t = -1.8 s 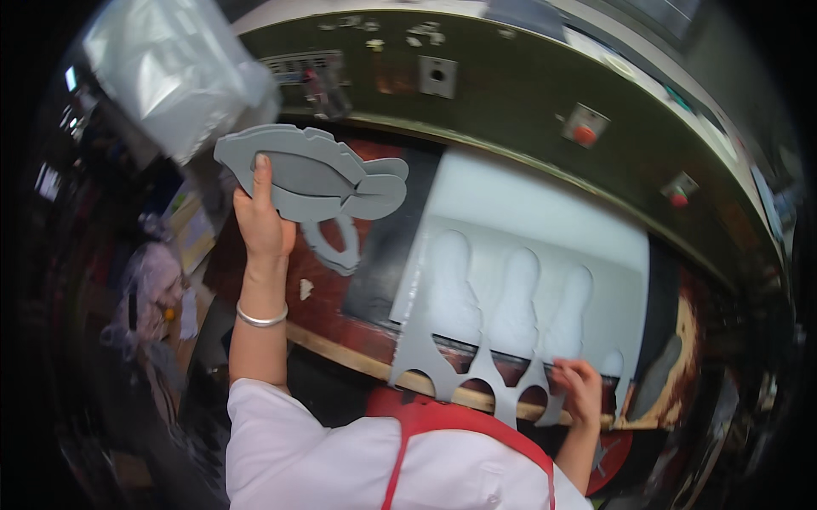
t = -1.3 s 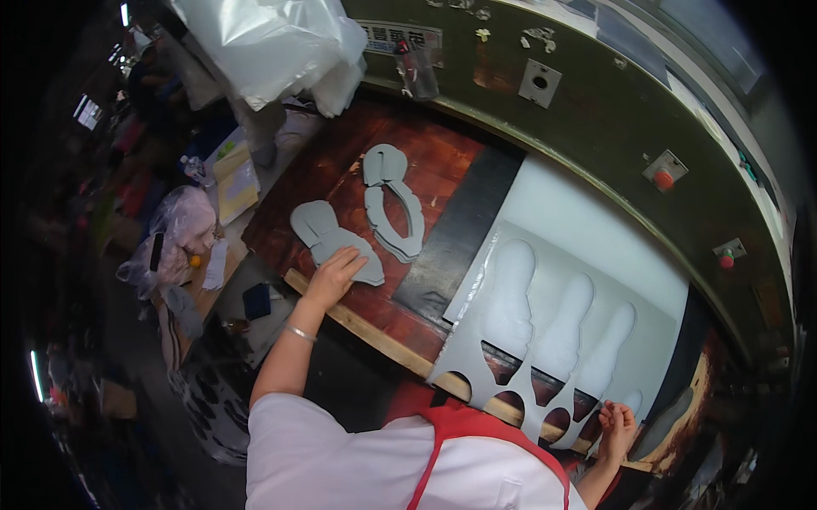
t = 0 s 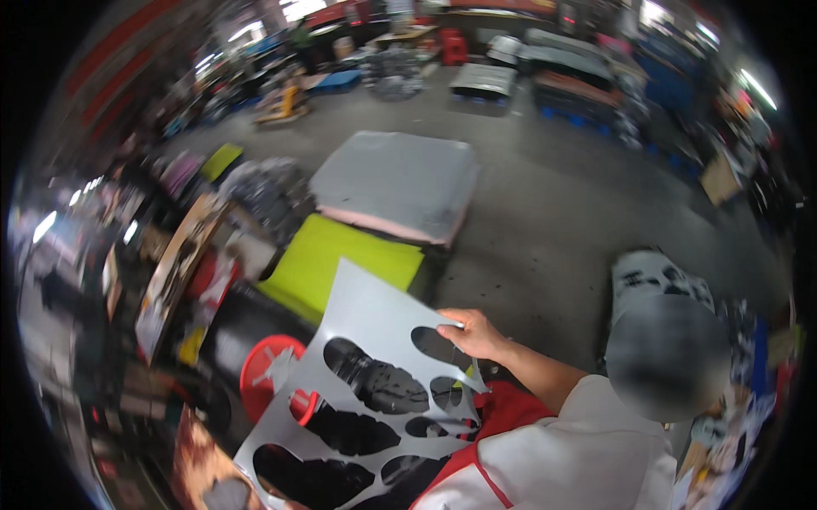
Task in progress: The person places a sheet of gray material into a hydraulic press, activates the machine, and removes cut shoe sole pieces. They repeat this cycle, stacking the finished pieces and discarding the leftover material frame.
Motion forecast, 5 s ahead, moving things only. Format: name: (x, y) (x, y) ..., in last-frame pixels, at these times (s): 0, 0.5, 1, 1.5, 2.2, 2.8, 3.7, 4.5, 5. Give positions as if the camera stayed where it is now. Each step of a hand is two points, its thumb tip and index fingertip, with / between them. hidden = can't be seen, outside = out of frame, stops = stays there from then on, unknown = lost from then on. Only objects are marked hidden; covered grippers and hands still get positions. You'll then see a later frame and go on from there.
gray leftover sheet with cutouts: (364, 402) (550, 265) (602, 264) (694, 293) (656, 311) stops
large gray material sheet: (396, 181) (396, 181) (396, 181) (396, 181) (396, 181) (404, 190) (404, 120) (505, 172) (471, 377)
left hand: (284, 501)/(283, 496) (494, 208)/(493, 209) (611, 173)/(609, 177) (723, 206)/(720, 193) (480, 306)/(479, 312) (433, 238)/(432, 246) (425, 157)/(419, 167) (592, 224)/(587, 225) (581, 384)/(575, 392)
right hand: (440, 329)/(434, 316) (619, 283)/(617, 284) (650, 326)/(649, 326) (716, 353)/(721, 366) (614, 303)/(613, 302) (561, 246)/(561, 247) (543, 217)/(543, 217) (500, 227)/(472, 229) (441, 327)/(442, 333)

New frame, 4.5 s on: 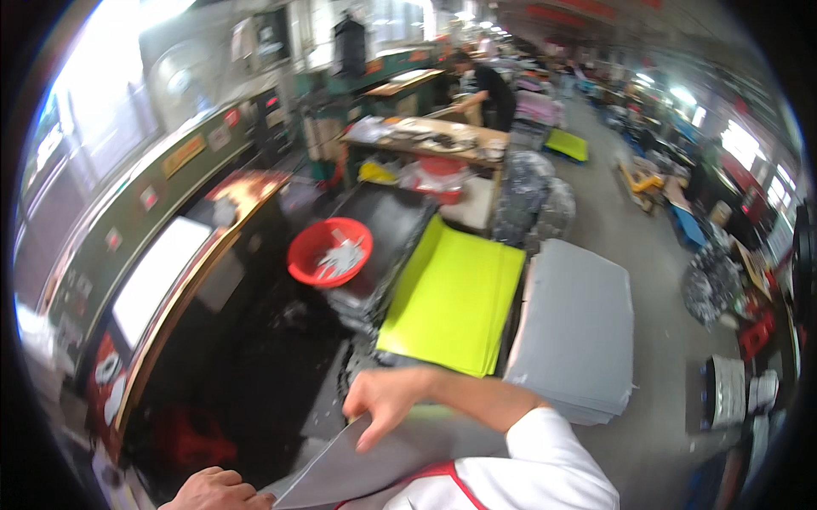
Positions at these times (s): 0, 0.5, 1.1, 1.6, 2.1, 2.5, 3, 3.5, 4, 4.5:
large gray material sheet: (383, 459) (168, 343) (98, 252) (165, 292) (173, 295) (174, 296) (173, 295) (173, 295) (182, 292) (182, 292)
sole-shaped cutting die: (225, 212) (225, 212) (225, 212) (225, 212) (225, 212) (225, 212) (239, 212) (229, 205) (148, 317) (153, 321)
sliding wooden press table with cutting pad: (172, 280) (172, 280) (172, 280) (172, 280) (172, 280) (172, 280) (172, 280) (172, 280) (172, 280) (149, 312)
left hand: outside (162, 424)/(158, 415) (49, 259)/(52, 248) (150, 368)/(145, 381) (123, 335)/(120, 336) (142, 360)/(140, 364) (136, 348)/(132, 353) (138, 338)/(133, 342) (139, 339)/(135, 338) (131, 331)/(126, 331)
right hand: (366, 448)/(377, 418) (292, 375)/(288, 376) (201, 317)/(199, 320) (235, 256)/(236, 254) (196, 221)/(198, 218) (219, 245)/(225, 235) (246, 233)/(245, 210) (229, 222)/(230, 206) (139, 319)/(133, 303) (140, 274)/(145, 255)

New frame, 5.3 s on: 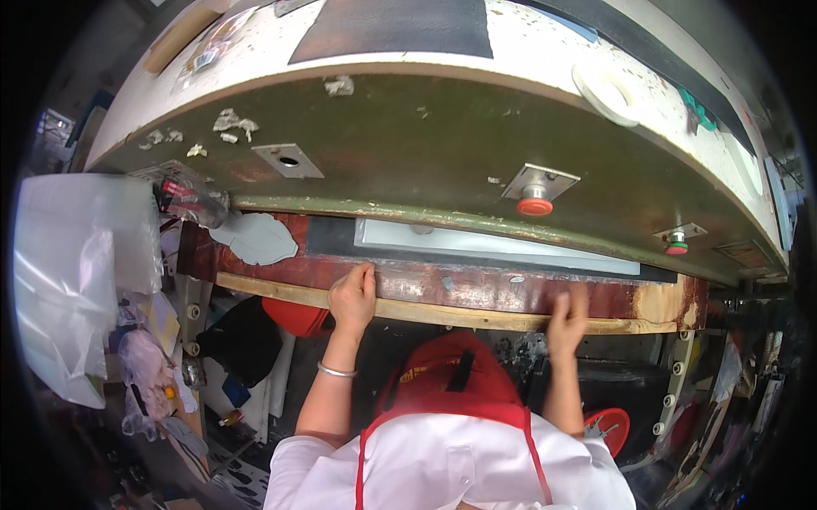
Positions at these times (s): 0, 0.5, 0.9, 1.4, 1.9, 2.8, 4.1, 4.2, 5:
sole-shaped cutting die: (421, 229) (421, 229) (402, 282) (464, 298) (552, 280) stops
sliding wooden press table with cutting pad: (453, 261) (451, 281) (440, 313) (431, 326) (458, 272) (482, 290) (487, 307) (496, 294) (553, 251)
left hand: (370, 270)/(368, 268) (368, 337)/(365, 323) (364, 400)/(363, 376) (363, 397)/(365, 373) (367, 303)/(368, 282) (362, 324)/(364, 320) (355, 352)/(358, 347) (353, 327)/(355, 320) (330, 235)/(315, 215)
right hand: (573, 291)/(592, 282) (500, 317)/(509, 303) (396, 358)/(412, 312) (455, 360)/(480, 320) (667, 226)/(698, 250) (529, 342)/(535, 339) (626, 257)/(669, 258) (664, 227)/(700, 247) (516, 299)/(522, 306)

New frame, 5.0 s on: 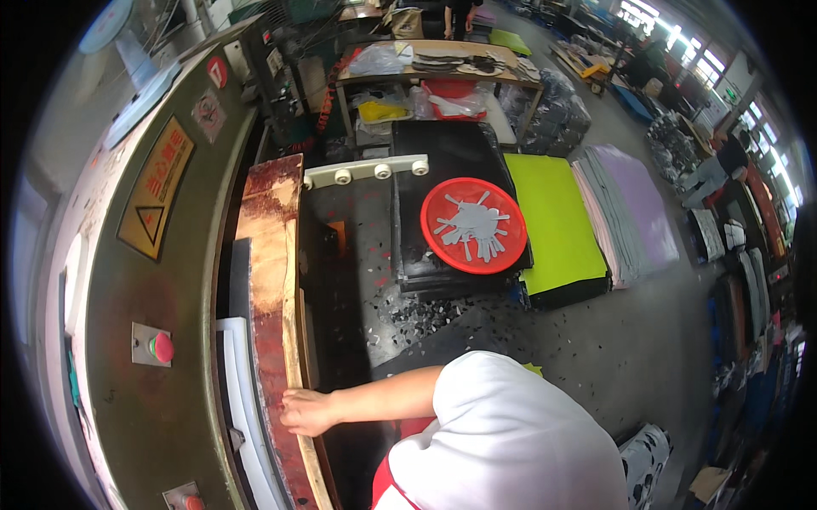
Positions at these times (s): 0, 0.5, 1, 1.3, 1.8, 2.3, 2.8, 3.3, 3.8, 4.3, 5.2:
large gray material sheet: (249, 414) (249, 414) (249, 414) (249, 414) (249, 414) (249, 414) (249, 414) (301, 457) (321, 461) (318, 453) (295, 453)
sole-shaped cutting die: (236, 439) (236, 439) (251, 397) (261, 384) (235, 377) (235, 377) (235, 377) (268, 383) (333, 400) (257, 358) (251, 355)
sliding wooden press table with cutting pad: (262, 382) (318, 433) (300, 457) (310, 446) (287, 437) (286, 429) (297, 431) (334, 420) stops
right hand: (297, 430)/(302, 422) (313, 458)/(267, 432) (307, 402)/(270, 367) (313, 392)/(271, 358) (159, 341)/(153, 283) (230, 375)/(220, 338) (308, 390)/(303, 388) (313, 397)/(269, 376) (394, 411)/(344, 386) (301, 373)/(255, 346) (283, 368)/(249, 325)

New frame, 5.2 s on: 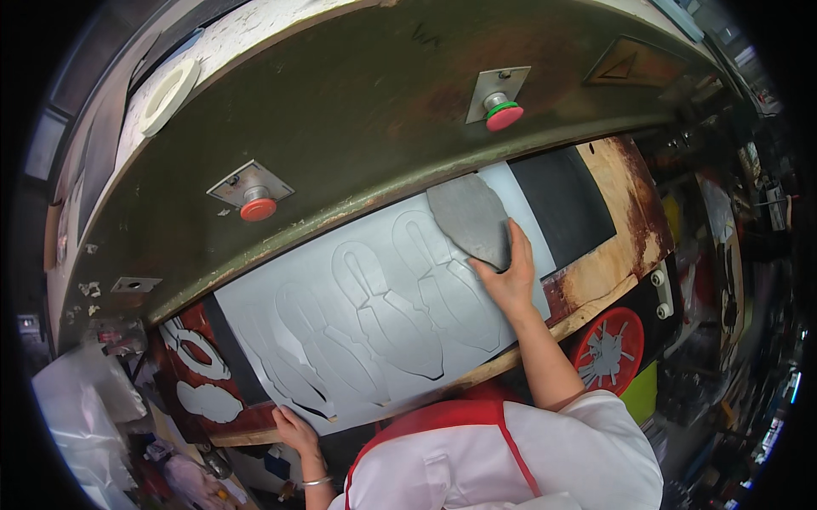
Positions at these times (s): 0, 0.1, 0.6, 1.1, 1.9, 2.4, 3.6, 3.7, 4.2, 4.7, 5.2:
large gray material sheet: (377, 300) (379, 299) (379, 304) (382, 306) (379, 304) (387, 321) (420, 375) (424, 378) (437, 417) (437, 417) (449, 416)
sole-shaped cutting die: (470, 219) (469, 218) (478, 234) (477, 254) (482, 254) (510, 263) (518, 300) (518, 300) (516, 344) (609, 352) (607, 366)
sliding wooden press table with cutting pad: (396, 293) (396, 293) (396, 293) (396, 293) (396, 293) (399, 292) (429, 328) (430, 332) (453, 378) stops
left hand: (282, 407)/(286, 412) (282, 407)/(287, 413) (291, 421)/(296, 426) (289, 430)/(293, 435) (288, 425)/(292, 431) (293, 417)/(294, 414) (289, 425)/(284, 416) (292, 429)/(287, 420) (308, 471)/(298, 463) (367, 468)/(365, 464) (531, 426)/(542, 418)
right hand: (473, 263)/(511, 219) (468, 263)/(504, 218) (481, 284)/(512, 252) (489, 317)/(524, 285) (491, 311)/(533, 279) (510, 298)/(555, 266) (555, 340)/(564, 328) (556, 345)/(565, 333) (511, 391)/(535, 360) (595, 379)/(622, 360) (543, 400)/(549, 374)

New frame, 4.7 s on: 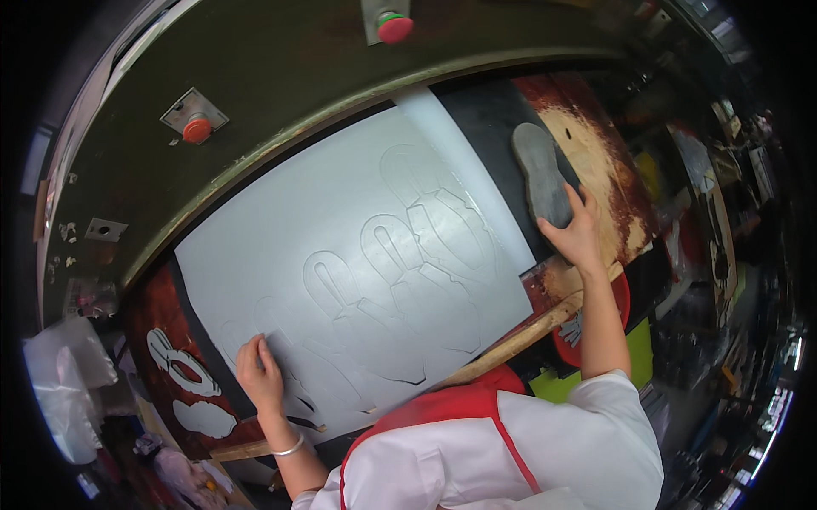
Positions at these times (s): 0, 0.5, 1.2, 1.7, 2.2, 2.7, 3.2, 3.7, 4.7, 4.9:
large gray material sheet: (355, 274) (355, 273) (365, 277) (363, 287) (359, 279) (354, 291) (343, 277) (355, 294) (346, 310) (346, 310)
sole-shaped cutting die: (544, 178) (552, 198) stops
stack of gray cut shoe pieces: (443, 223) (436, 215) (443, 215) (232, 124) (422, 299) (159, 203) (347, 318) (136, 243) (150, 302) (129, 324)
left hand: (262, 342)/(261, 337) (456, 266)/(462, 243) (461, 255)/(478, 212) (221, 146)/(224, 118) (429, 339)/(455, 316) (113, 264)/(117, 230) (352, 361)/(371, 344) (87, 289)/(83, 267) (118, 342)/(118, 319) (124, 372)/(108, 357)
right hand: (544, 219)/(566, 184) (477, 251)/(483, 226) (504, 225)/(472, 209) (521, 327)/(508, 300) (493, 343)/(475, 320) (467, 357)/(459, 324) (404, 362)/(397, 340) (453, 358)/(421, 348) (412, 436)/(409, 428) (353, 412)/(355, 407)

